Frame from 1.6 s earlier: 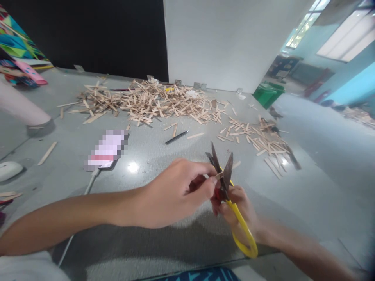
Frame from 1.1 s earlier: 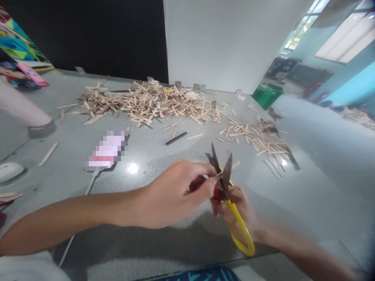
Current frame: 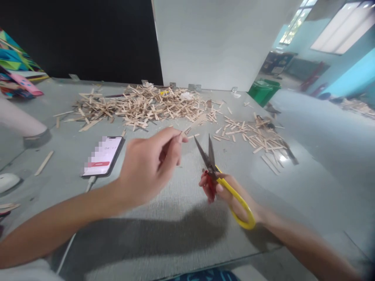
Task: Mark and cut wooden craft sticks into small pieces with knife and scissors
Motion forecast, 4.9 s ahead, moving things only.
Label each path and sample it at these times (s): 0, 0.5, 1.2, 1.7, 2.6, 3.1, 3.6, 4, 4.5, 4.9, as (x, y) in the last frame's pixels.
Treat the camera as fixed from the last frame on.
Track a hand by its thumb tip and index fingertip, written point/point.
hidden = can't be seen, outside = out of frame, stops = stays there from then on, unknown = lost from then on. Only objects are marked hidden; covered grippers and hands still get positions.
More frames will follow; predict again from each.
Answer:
scissors with yellow and red handles: (214, 175) (227, 167) (242, 166) (240, 168) (237, 175) (237, 176) (239, 174) (235, 171) (222, 173) (219, 173)
wooden craft stick: (184, 133) (204, 165) (213, 170) (214, 170) (211, 170) (212, 173) (214, 171) (213, 170) (200, 170) (198, 172)
left hand: (182, 143)/(185, 156) (204, 164)/(206, 172) (218, 175)/(218, 175) (219, 175)/(217, 177) (216, 174)/(213, 180) (213, 172)/(212, 181) (215, 169)/(216, 178) (211, 166)/(209, 169) (193, 154)/(195, 158) (196, 171)/(197, 177)
right hand: (216, 186)/(202, 188) (213, 174)/(214, 178) (223, 168)/(223, 180) (221, 169)/(222, 177) (217, 176)/(218, 185) (217, 177)/(217, 189) (219, 175)/(218, 185) (216, 174)/(216, 186) (206, 179)/(211, 182) (209, 183)/(208, 185)

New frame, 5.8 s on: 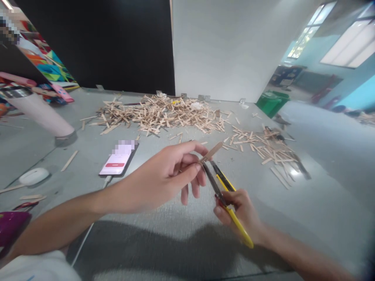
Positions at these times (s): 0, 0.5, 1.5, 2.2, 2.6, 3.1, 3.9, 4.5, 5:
scissors with yellow and red handles: (222, 201) (223, 199) (225, 197) (222, 193) (221, 193) (221, 198) (223, 201) (223, 196) (224, 198)
wooden craft stick: (204, 159) (203, 158) (209, 151) (203, 153) (203, 155) (201, 160) (204, 175) (201, 164) (207, 175)
left hand: (206, 164)/(211, 163) (207, 158)/(214, 166) (209, 149)/(222, 156) (204, 156)/(208, 157) (206, 157)/(210, 160) (214, 154)/(210, 172) (215, 160)/(227, 188) (210, 153)/(203, 172) (215, 162)/(216, 187)
right hand: (209, 207)/(223, 217) (212, 203)/(230, 217) (215, 209)/(226, 218) (212, 197)/(228, 209) (211, 197)/(227, 210) (213, 202)/(232, 212) (212, 202)/(230, 210) (214, 197)/(231, 207) (217, 197)/(231, 207)

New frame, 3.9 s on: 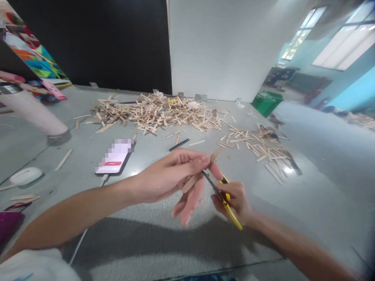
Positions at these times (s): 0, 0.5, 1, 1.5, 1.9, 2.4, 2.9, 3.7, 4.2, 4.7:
scissors with yellow and red handles: (220, 196) (220, 192) (221, 193) (219, 190) (217, 187) (220, 178) (217, 186) (223, 191) stops
wooden craft stick: (203, 169) (199, 160) (205, 169) (200, 154) (194, 151) (187, 136) (199, 145) (199, 149) (200, 155) (201, 154)
left hand: (213, 155)/(224, 181) (207, 149)/(201, 167) (213, 158)/(214, 180) (198, 162)/(205, 159) (177, 156)/(190, 158) (189, 138)/(185, 138) (202, 153)/(201, 158) (202, 157)/(197, 168) (200, 163)/(193, 176) (203, 165)/(195, 177)

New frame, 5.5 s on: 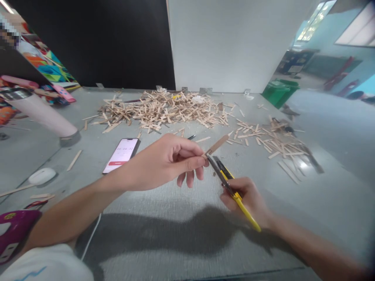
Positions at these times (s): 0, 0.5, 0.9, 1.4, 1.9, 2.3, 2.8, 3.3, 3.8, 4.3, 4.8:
scissors with yellow and red handles: (231, 191) (231, 190) (230, 190) (230, 191) (231, 180) (228, 187) (228, 187) (228, 187) (227, 187) (228, 188) (226, 181)
wooden craft stick: (209, 152) (208, 153) (208, 154) (207, 155) (208, 149) (205, 149) (205, 151) (205, 152) (206, 154) (205, 154) (201, 140)
left hand: (209, 161)/(204, 176) (209, 163)/(202, 177) (210, 164)/(201, 177) (208, 166)/(200, 180) (213, 160)/(204, 175) (206, 157)/(201, 172) (208, 160)/(199, 174) (207, 159)/(200, 174) (206, 162)/(199, 176) (205, 161)/(196, 177) (204, 148)/(200, 159)
right hand: (218, 196)/(237, 203) (220, 193)/(240, 201) (220, 194)/(240, 202) (221, 193)/(241, 202) (219, 185)/(236, 197) (217, 191)/(233, 198) (218, 189)/(236, 197) (219, 189)/(238, 196) (219, 190)/(236, 197) (218, 190)/(238, 198) (216, 186)/(234, 196)

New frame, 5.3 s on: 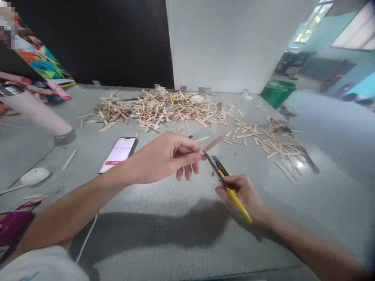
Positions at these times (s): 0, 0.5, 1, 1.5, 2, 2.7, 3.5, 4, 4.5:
scissors with yellow and red handles: (225, 184) (226, 185) (226, 183) (221, 177) (226, 190) (226, 191) (225, 190) (220, 199) (219, 199)
wooden craft stick: (204, 150) (205, 150) (204, 149) (191, 132) (201, 143) (203, 144) (203, 146) (189, 164) (189, 163)
left hand: (206, 157)/(201, 169) (205, 158)/(199, 171) (205, 156)/(200, 168) (195, 138)/(191, 146) (204, 150)/(199, 149) (203, 156)/(200, 153) (202, 159)/(204, 153) (195, 145)/(177, 161) (196, 145)/(178, 162)
right hand: (214, 188)/(231, 197) (215, 188)/(233, 197) (215, 186)/(235, 195) (212, 182)/(228, 194) (214, 199)/(225, 212) (212, 198)/(227, 213) (211, 194)/(230, 216) (207, 204)/(229, 218) (207, 207)/(222, 221)

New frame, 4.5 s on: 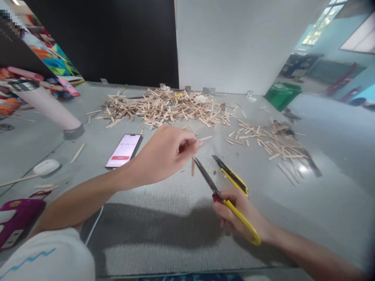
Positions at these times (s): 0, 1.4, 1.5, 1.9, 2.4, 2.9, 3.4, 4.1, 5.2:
left hand: (201, 142)/(182, 158) (201, 147)/(189, 166) (200, 147)/(189, 165) (202, 147)/(190, 167) (204, 149)/(193, 167) (204, 148)/(193, 166) (204, 148)/(190, 162) (206, 144)/(195, 161) (204, 146)/(191, 160)
right hand: (208, 204)/(222, 218) (211, 203)/(228, 220) (211, 204)/(228, 221) (209, 202)/(227, 221) (205, 202)/(222, 217) (207, 198)/(228, 217) (206, 200)/(228, 223) (208, 195)/(225, 218) (205, 199)/(225, 218)

